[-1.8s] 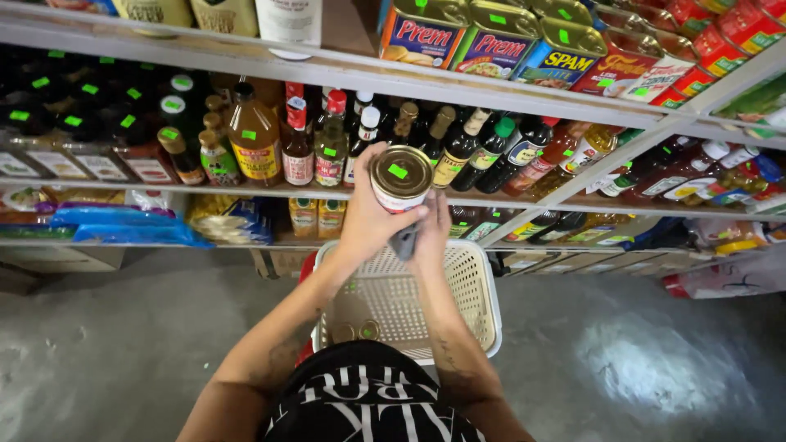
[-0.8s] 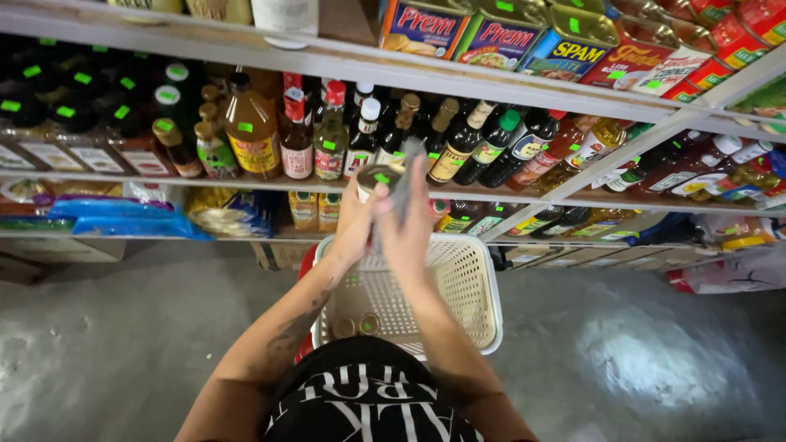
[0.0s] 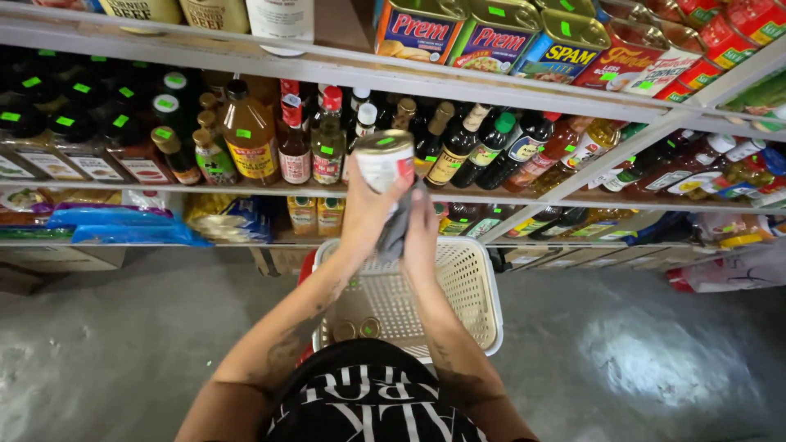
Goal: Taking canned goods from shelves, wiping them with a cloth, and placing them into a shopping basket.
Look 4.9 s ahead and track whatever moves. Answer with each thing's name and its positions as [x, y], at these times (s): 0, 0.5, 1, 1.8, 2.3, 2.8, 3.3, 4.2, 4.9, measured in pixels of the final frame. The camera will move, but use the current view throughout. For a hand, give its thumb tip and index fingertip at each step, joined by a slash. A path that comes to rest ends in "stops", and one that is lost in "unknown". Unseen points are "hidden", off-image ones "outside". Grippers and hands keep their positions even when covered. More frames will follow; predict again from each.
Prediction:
red and white pink salmon can: [387, 166] [386, 176] [406, 182] [380, 197] [380, 185] [362, 199] [366, 185] [383, 221] [381, 196]
gray wiping cloth: [398, 225] [382, 219] [406, 254] [385, 259] [419, 159] [392, 198] [381, 218] [397, 200] [435, 258]
left hand: [405, 178]/[371, 148] [374, 168]/[372, 154] [386, 169]/[375, 139] [371, 212]/[371, 164] [387, 182]/[376, 149] [362, 175]/[375, 177] [364, 166]/[373, 166] [408, 239]/[384, 183] [401, 227]/[374, 165]
right hand: [426, 192]/[405, 182] [369, 218]/[414, 179] [442, 194]/[419, 175] [426, 197]/[401, 180] [397, 210]/[416, 159] [371, 200]/[383, 160] [369, 197]/[389, 159] [384, 185]/[386, 162] [426, 220]/[425, 221]

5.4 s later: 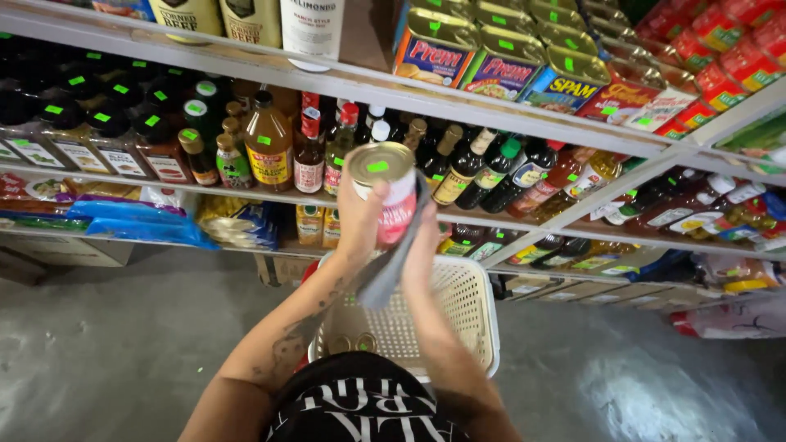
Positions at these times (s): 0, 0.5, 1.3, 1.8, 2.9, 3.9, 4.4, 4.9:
gray wiping cloth: [393, 260] [387, 260] [412, 220] [397, 260] [375, 228] [387, 226] [381, 227] [387, 250]
left hand: [387, 185]/[371, 149] [405, 223]/[365, 156] [384, 195]/[377, 155] [402, 210]/[374, 161] [358, 175]/[367, 168] [380, 192]/[380, 172] [348, 168]/[357, 193] [351, 179]/[371, 170]
right hand: [436, 202]/[418, 184] [429, 218]/[413, 210] [436, 181]/[407, 172] [428, 189]/[405, 176] [375, 226]/[410, 188] [384, 214]/[420, 184] [366, 250]/[377, 223] [416, 226]/[399, 201]

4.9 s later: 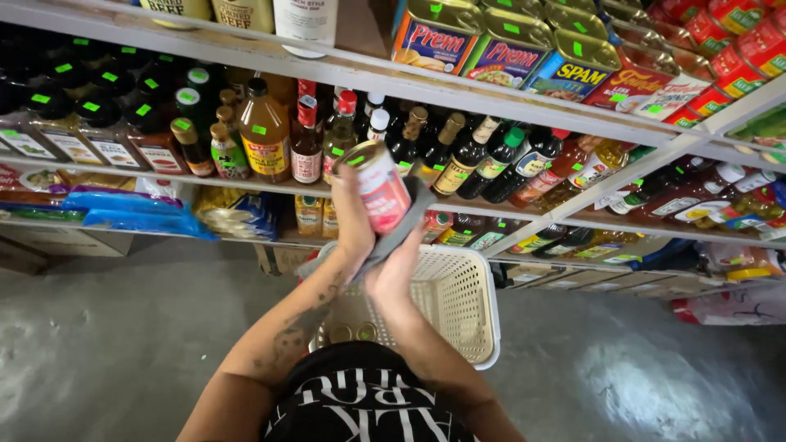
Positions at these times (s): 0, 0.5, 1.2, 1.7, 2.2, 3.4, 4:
red and white pink salmon can: [377, 187] [381, 195] [423, 96] outside outside outside outside
gray wiping cloth: [387, 239] [407, 179] [436, 167] [406, 55] [427, 82] hidden hidden
left hand: [349, 168]/[371, 158] [402, 220]/[380, 163] [437, 153]/[421, 39] [356, 22]/outside [362, 46]/outside [377, 20]/outside [370, 6]/outside
right hand: [417, 215]/[399, 190] [417, 201]/[414, 197] [412, 163]/[452, 40] [380, 14]/outside [372, 39]/outside [384, 43]/outside [383, 35]/outside

